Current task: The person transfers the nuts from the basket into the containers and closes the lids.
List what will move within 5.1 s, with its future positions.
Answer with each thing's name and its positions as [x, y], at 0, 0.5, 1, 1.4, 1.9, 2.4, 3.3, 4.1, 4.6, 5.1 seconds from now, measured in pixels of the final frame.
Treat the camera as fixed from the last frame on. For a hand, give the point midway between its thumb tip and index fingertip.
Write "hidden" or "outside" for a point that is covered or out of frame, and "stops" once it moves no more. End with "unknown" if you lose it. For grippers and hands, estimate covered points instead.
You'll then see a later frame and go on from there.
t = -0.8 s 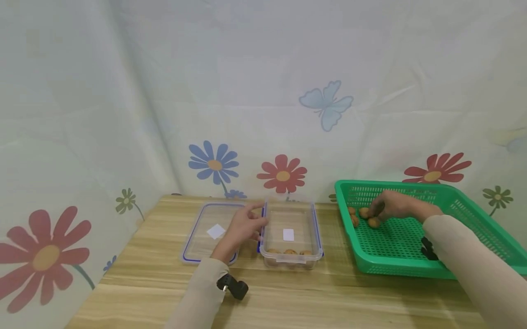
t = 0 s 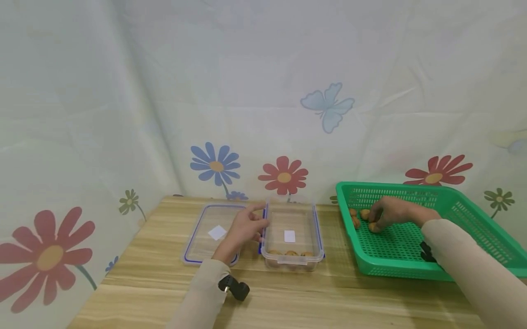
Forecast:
light brown walnut: [374, 227] [372, 212] [362, 195] [340, 194] [315, 208] [296, 219] [280, 233] [277, 242] [278, 245] [278, 246]
right hand: [365, 225] [362, 211] [351, 196] [330, 196] [308, 208] [289, 218] [274, 231] [271, 241] stops

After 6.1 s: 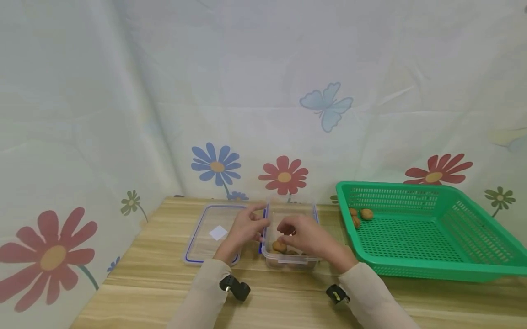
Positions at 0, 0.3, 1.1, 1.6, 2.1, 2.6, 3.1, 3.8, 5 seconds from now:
right hand: [273, 235] [274, 228] [296, 198] [315, 185] [329, 182] [341, 185] [349, 194] [353, 202] [360, 213]

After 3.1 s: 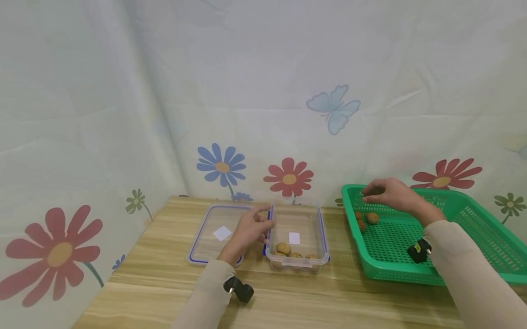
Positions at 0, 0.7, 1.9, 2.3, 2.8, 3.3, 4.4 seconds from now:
light brown walnut: [372, 218] [372, 218] [377, 220] [376, 220] [371, 205] [366, 190] [330, 202]
right hand: [355, 197] [358, 205] [366, 216] [366, 216] [359, 202] [356, 188] [322, 200]

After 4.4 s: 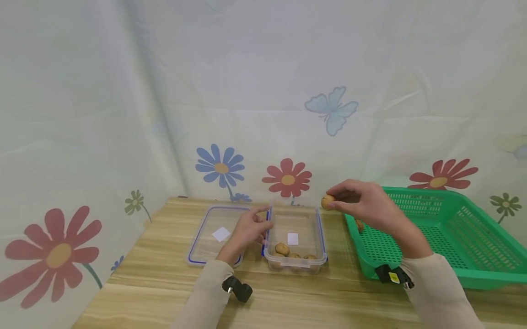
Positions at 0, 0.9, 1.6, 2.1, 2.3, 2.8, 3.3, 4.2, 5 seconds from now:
light brown walnut: [328, 202] [306, 219] [296, 239] [294, 244] [294, 245] stops
right hand: [320, 201] [299, 218] [286, 236] [286, 241] [286, 242] [285, 244] [285, 244] [287, 238] [311, 203]

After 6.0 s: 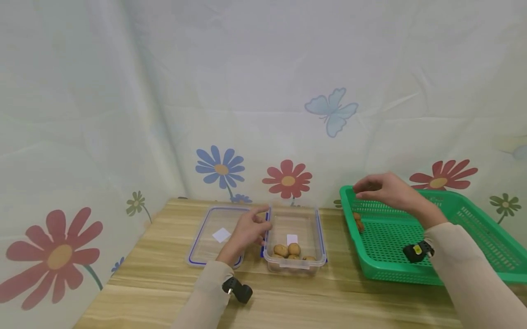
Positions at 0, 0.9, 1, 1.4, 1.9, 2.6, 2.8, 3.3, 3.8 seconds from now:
darker brown walnut: [360, 226] [360, 226] [360, 226] [360, 226] [362, 230] [362, 226] [361, 220] [361, 206] [356, 202]
right hand: [347, 192] [348, 213] [348, 215] [349, 220] [351, 226] [350, 222] [350, 218] [353, 203] [348, 200]

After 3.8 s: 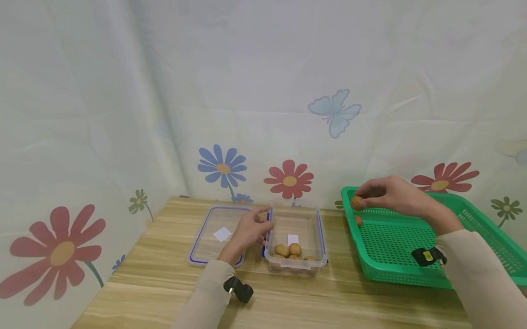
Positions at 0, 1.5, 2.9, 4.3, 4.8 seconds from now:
darker brown walnut: [357, 203] [312, 236] [309, 249] stops
right hand: [349, 201] [304, 233] [298, 243] [330, 204] [346, 194]

